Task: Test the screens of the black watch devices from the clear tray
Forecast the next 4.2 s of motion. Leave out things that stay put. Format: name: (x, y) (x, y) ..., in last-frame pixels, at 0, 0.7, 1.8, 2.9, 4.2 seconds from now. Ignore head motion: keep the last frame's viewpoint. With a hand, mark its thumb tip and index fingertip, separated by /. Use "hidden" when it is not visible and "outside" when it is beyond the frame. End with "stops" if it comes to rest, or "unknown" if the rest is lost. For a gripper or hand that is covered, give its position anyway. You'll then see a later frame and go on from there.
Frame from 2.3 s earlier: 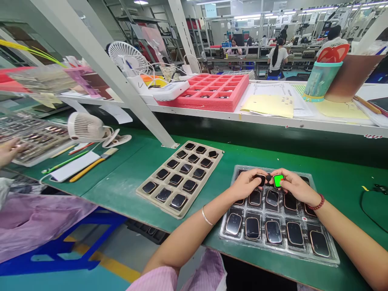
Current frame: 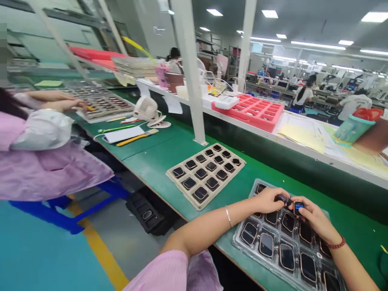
black smartwatch body: (282, 199) (282, 199) (285, 192) stops
black smartwatch body: (299, 208) (301, 211) (304, 203) (301, 200) (305, 202)
left hand: (282, 204)/(290, 198) (282, 207)/(290, 199) (288, 200)/(293, 189) (284, 197)/(292, 189) (286, 195)/(293, 187)
right hand: (297, 207)/(291, 201) (301, 206)/(295, 202) (304, 209)/(297, 195) (301, 207)/(295, 192) (301, 203)/(298, 196)

